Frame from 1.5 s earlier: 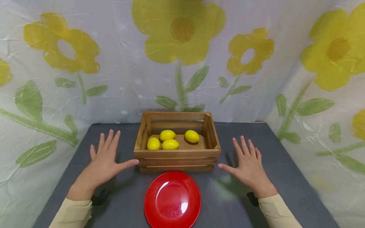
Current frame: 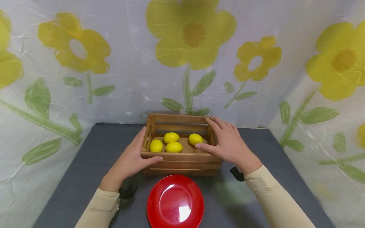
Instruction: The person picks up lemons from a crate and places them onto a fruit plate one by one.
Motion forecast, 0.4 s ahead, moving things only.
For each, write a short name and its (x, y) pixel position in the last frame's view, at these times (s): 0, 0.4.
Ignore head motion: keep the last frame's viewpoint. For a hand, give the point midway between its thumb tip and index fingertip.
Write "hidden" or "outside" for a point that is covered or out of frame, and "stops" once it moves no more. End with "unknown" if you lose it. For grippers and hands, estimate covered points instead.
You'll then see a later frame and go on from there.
right hand: (198, 131) (180, 125)

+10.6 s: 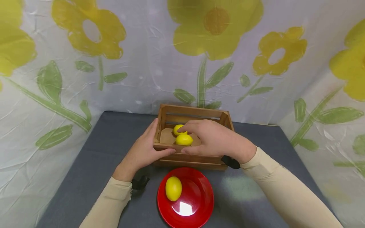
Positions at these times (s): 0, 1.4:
right hand: (177, 143) (177, 130)

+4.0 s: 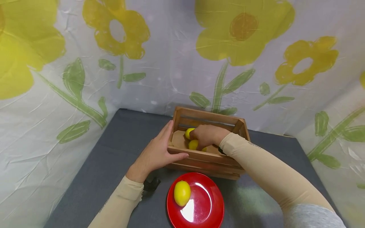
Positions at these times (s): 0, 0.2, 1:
yellow lemon: (196, 145) (197, 145) (207, 138)
right hand: (191, 146) (192, 145) (201, 137)

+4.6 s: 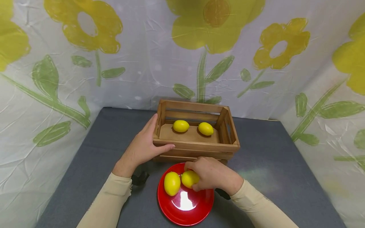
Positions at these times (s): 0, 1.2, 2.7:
right hand: (186, 181) (187, 168) (189, 120)

